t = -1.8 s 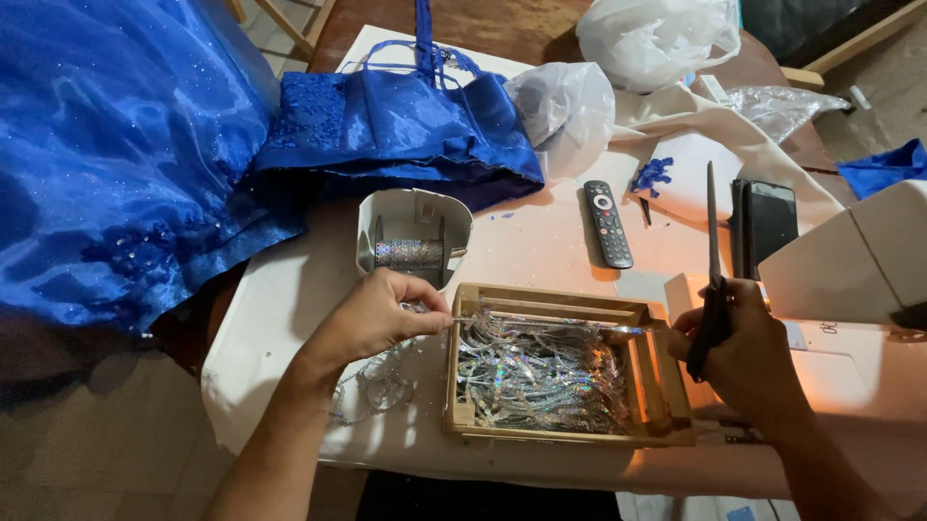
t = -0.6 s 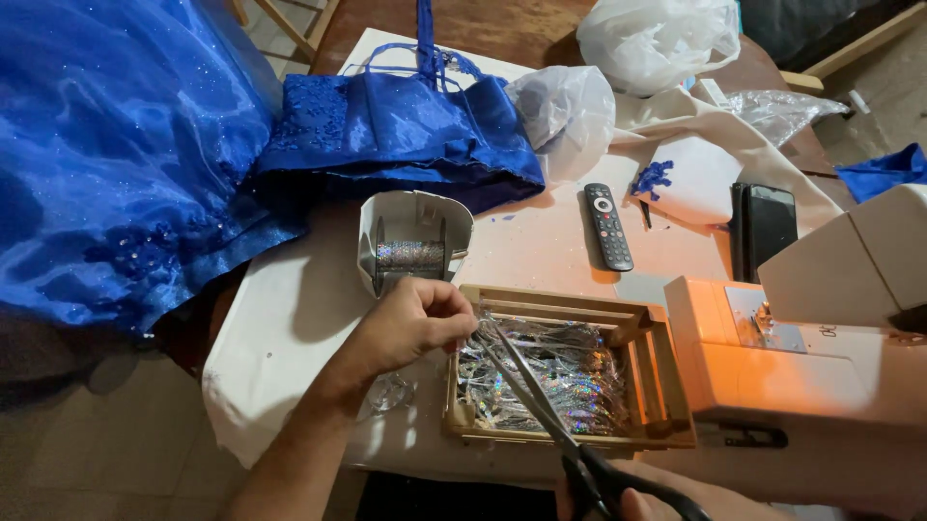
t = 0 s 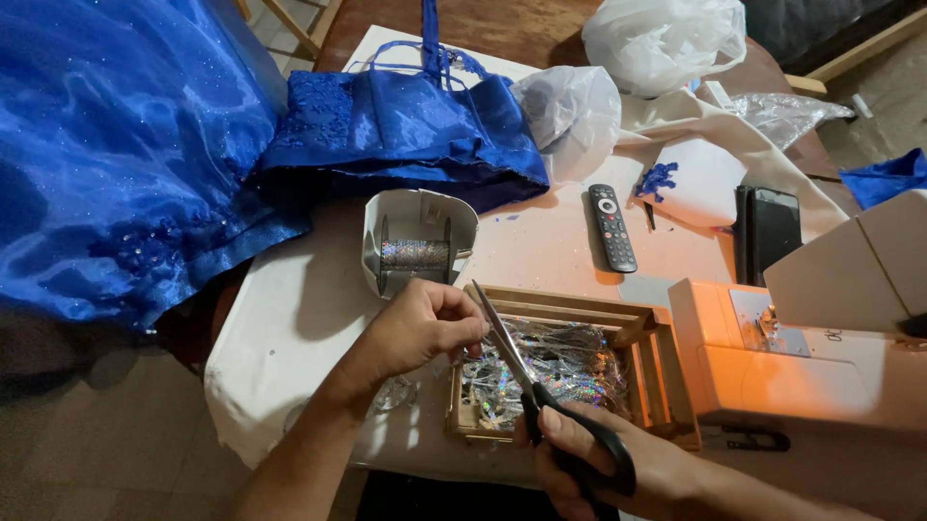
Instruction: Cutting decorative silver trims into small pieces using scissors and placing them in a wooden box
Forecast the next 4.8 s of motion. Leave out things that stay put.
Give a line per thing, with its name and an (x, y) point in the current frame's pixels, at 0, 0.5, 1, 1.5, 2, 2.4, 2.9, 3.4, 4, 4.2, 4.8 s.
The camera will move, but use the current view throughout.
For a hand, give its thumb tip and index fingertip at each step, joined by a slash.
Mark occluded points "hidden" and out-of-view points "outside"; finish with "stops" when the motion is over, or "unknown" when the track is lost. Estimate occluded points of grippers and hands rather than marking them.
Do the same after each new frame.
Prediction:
black-handled scissors: (533, 394) (546, 402) (572, 293) (714, 281) (721, 290) (720, 290) (578, 449) (524, 387) (588, 309) (571, 299) (723, 289)
long silver sequin trim strand: (485, 330) (484, 330) (513, 352) (479, 325) (465, 320) (459, 321) (481, 325) (478, 331) (505, 351) (514, 355) (472, 320)
left hand: (490, 327)/(482, 339) (487, 328)/(478, 338) (518, 352)/(508, 360) (474, 328)/(470, 328) (457, 321)/(451, 324) (450, 321)/(444, 329) (480, 328)/(480, 329) (481, 330)/(478, 340) (502, 357)/(501, 365) (508, 362)/(503, 373) (462, 320)/(458, 328)
right hand: (543, 416)/(519, 448) (552, 441)/(532, 454) (519, 362)/(550, 315) (656, 336)/(691, 301) (677, 349)/(710, 307) (674, 347)/(709, 308) (643, 474)/(569, 487) (539, 399)/(512, 444) (525, 380)/(570, 336) (519, 362)/(552, 316) (675, 335)/(714, 304)

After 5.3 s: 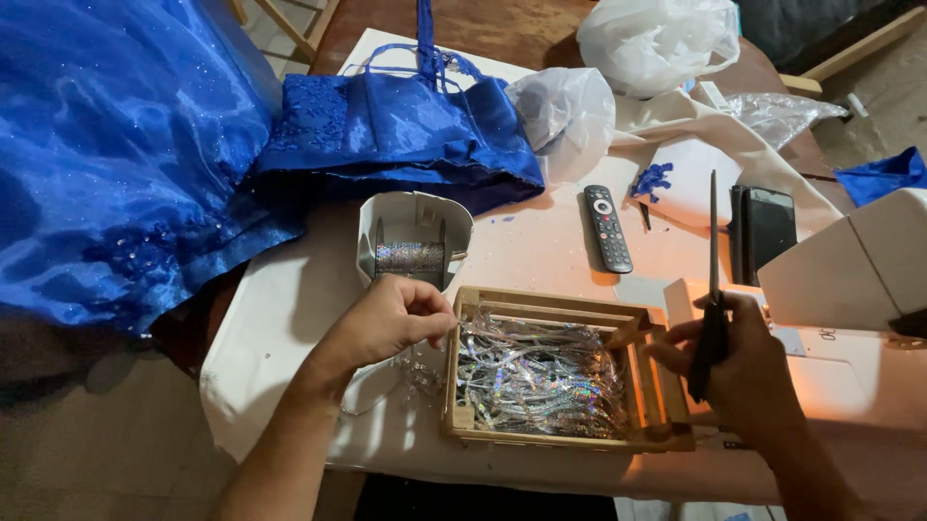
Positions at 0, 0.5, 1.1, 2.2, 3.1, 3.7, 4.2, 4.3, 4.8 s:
black-handled scissors: (714, 297) (540, 413) (532, 395) (722, 284) (568, 438) (529, 396) (591, 329) (591, 308) (637, 291)
long silver sequin trim strand: (461, 323) (482, 330) (475, 328) (468, 321) (478, 323) (484, 330) (492, 349) (505, 358) (503, 341)
left hand: (453, 325)/(451, 333) (484, 330)/(478, 340) (479, 328)/(472, 336) (462, 320)/(456, 329) (479, 322)/(473, 331) (487, 329)/(482, 337) (493, 352)/(493, 359) (501, 362)/(504, 370) (491, 345)/(493, 353)
right hand: (655, 349)/(702, 312) (568, 430)/(539, 483) (537, 432)/(521, 451) (669, 338)/(710, 303) (616, 475)/(557, 501) (542, 426)/(519, 453) (530, 422)/(562, 356) (525, 380)/(569, 337) (618, 347)/(618, 300)

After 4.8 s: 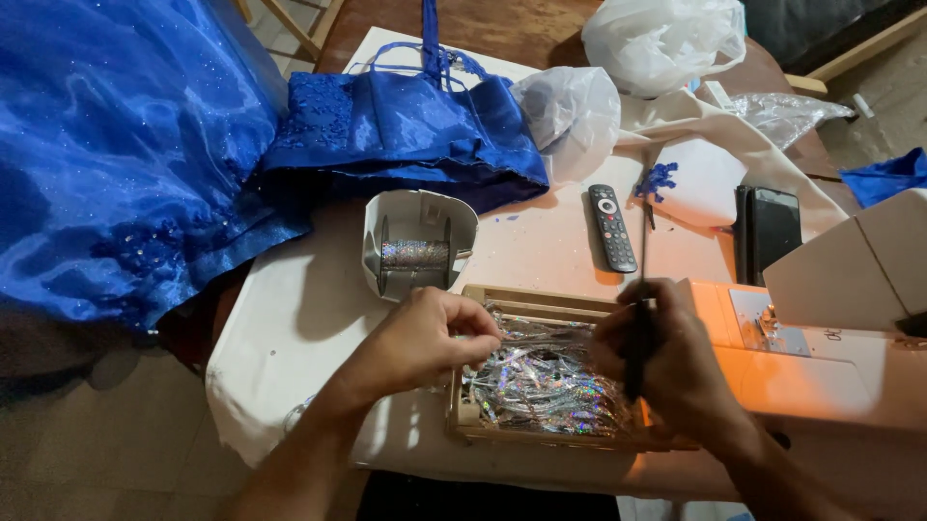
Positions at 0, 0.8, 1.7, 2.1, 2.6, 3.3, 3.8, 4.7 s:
black-handled scissors: (642, 292) (725, 293) (538, 400) (537, 401) (532, 399) (569, 309) (666, 287) (689, 327)
long silver sequin trim strand: (507, 342) (467, 326) (497, 336) (485, 332) (484, 330) (508, 353) (499, 339) (465, 322)
left hand: (496, 345)/(498, 353) (460, 325)/(453, 334) (499, 336)/(497, 344) (490, 330)/(487, 340) (488, 330)/(484, 337) (504, 357)/(506, 366) (489, 344)/(492, 351) (458, 326)/(459, 335)
right hand: (622, 348)/(623, 301) (677, 345)/(714, 312) (546, 425)/(523, 460) (547, 435)/(528, 459) (540, 432)/(519, 460) (517, 362)/(556, 320) (650, 355)/(652, 298) (653, 385)/(662, 339)

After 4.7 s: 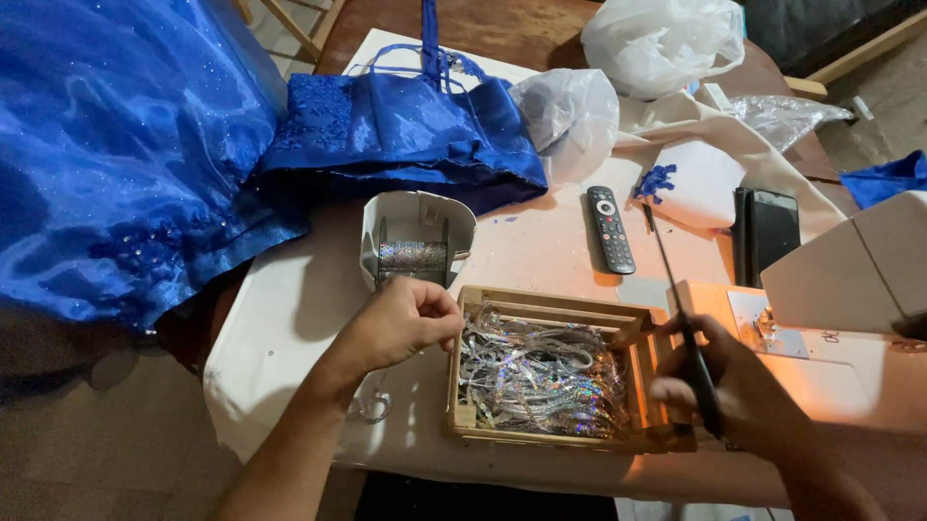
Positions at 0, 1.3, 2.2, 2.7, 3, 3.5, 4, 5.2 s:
black-handled scissors: (687, 330) (538, 397) (579, 362) (562, 360) (559, 358) (602, 320) (577, 320) (767, 375)
long silver sequin trim strand: (463, 324) (481, 324) (462, 365) (458, 366) (458, 368) (464, 371) (462, 372) (464, 356)
left hand: (456, 328)/(457, 337) (482, 322)/(479, 331) (456, 362)/(454, 369) (453, 370)/(452, 372) (450, 369)/(451, 369) (450, 369)/(453, 368) (449, 367)/(450, 367) (461, 359)/(459, 366)
right hand: (651, 388)/(660, 342) (547, 428)/(526, 451) (581, 392)/(595, 357) (561, 391)/(570, 351) (564, 389)/(565, 349) (605, 367)/(606, 341) (606, 365)/(608, 337) (675, 417)/(712, 351)

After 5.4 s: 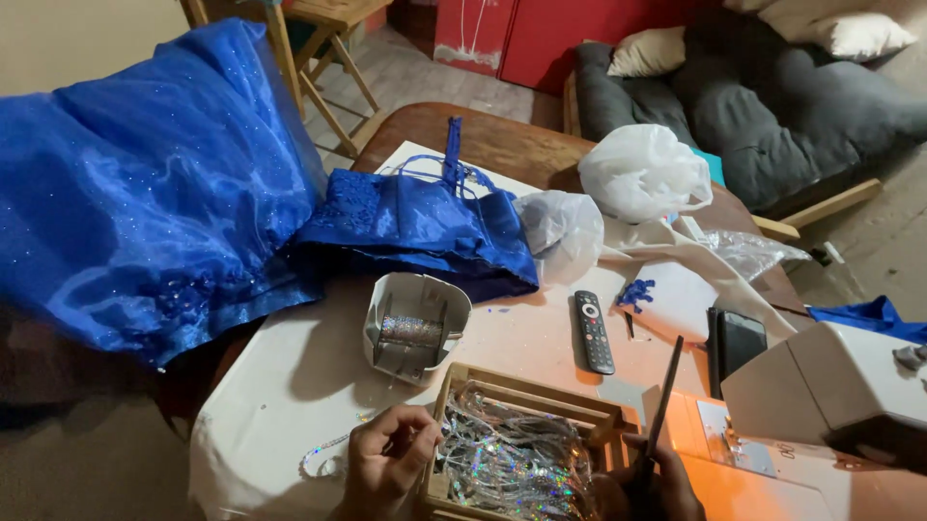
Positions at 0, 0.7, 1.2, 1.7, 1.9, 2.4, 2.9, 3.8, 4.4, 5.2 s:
black-handled scissors: (649, 452) (654, 447) (629, 414) (581, 406) (578, 405) (689, 390) (677, 391) (517, 495) (507, 473) (543, 385)
long silver sequin trim strand: (439, 430) (437, 436) (528, 421) (527, 435) (529, 436) (480, 408) (445, 399) (463, 403) (463, 400) (503, 426)
left hand: (433, 432)/(436, 438) (429, 431)/(432, 437) (528, 421)/(528, 431) (523, 435)/(524, 440) (521, 437)/(524, 446) (474, 408)/(472, 415) (435, 402)/(434, 406) (464, 402)/(458, 413) (465, 399)/(463, 408) (497, 429)/(495, 434)
right hand: (596, 480)/(624, 438) (614, 476)/(629, 438) (577, 451)/(610, 412) (534, 442)/(569, 408) (534, 442)/(570, 410) (657, 443)/(683, 397) (643, 435)/(673, 400) (534, 505)/outside (503, 495)/outside (537, 441)/(537, 391)

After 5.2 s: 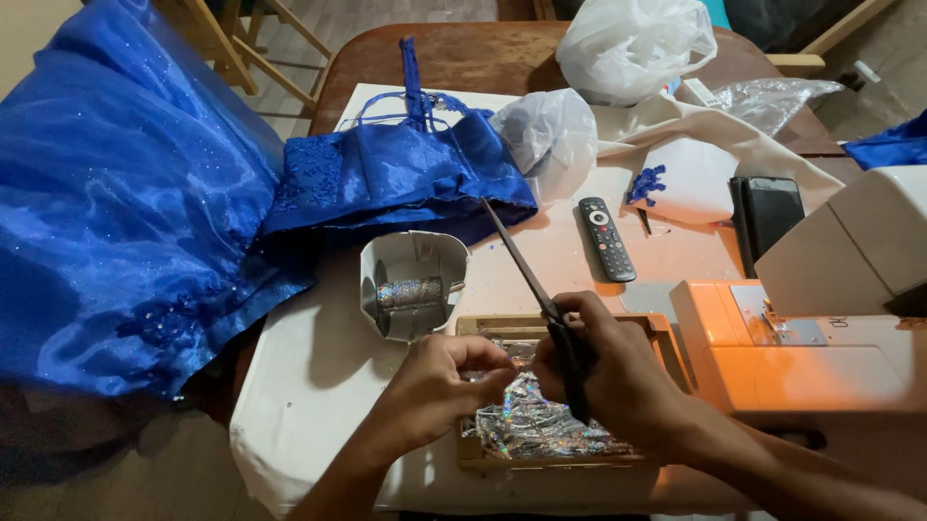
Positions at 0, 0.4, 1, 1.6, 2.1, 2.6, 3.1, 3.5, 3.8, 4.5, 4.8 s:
black-handled scissors: (555, 318) (693, 288) (673, 330) (524, 412) (517, 404) (546, 331) (523, 254) (547, 239) (562, 241) (560, 244) (556, 246)
long silver sequin trim strand: (520, 370) (465, 356) (461, 352) (472, 344) (473, 341) (402, 329) (410, 257) (307, 139) (260, 247) (356, 367) (356, 367)
spool of silver sequin trim: (408, 292) (408, 292) (408, 292) (408, 292) (408, 292) (408, 292) (394, 301) (377, 312) (374, 303) (422, 270) (424, 266)
left hand: (513, 376)/(513, 379) (461, 357)/(459, 364) (454, 352)/(450, 367) (472, 342)/(469, 355) (471, 341)/(471, 353) (393, 331)/(397, 335) (406, 258)/(412, 264) outside (321, 106)/(323, 154) (419, 327)/(422, 326) (433, 301)/(422, 295)
right hand: (558, 376)/(549, 327) (673, 344)/(688, 297) (651, 381)/(648, 333) (529, 424)/(535, 472) (516, 422)/(511, 456) (545, 398)/(527, 364) (516, 309)/(533, 257) (563, 289)/(571, 240) (570, 282)/(584, 241) (568, 288)/(580, 246) (564, 288)/(577, 249)

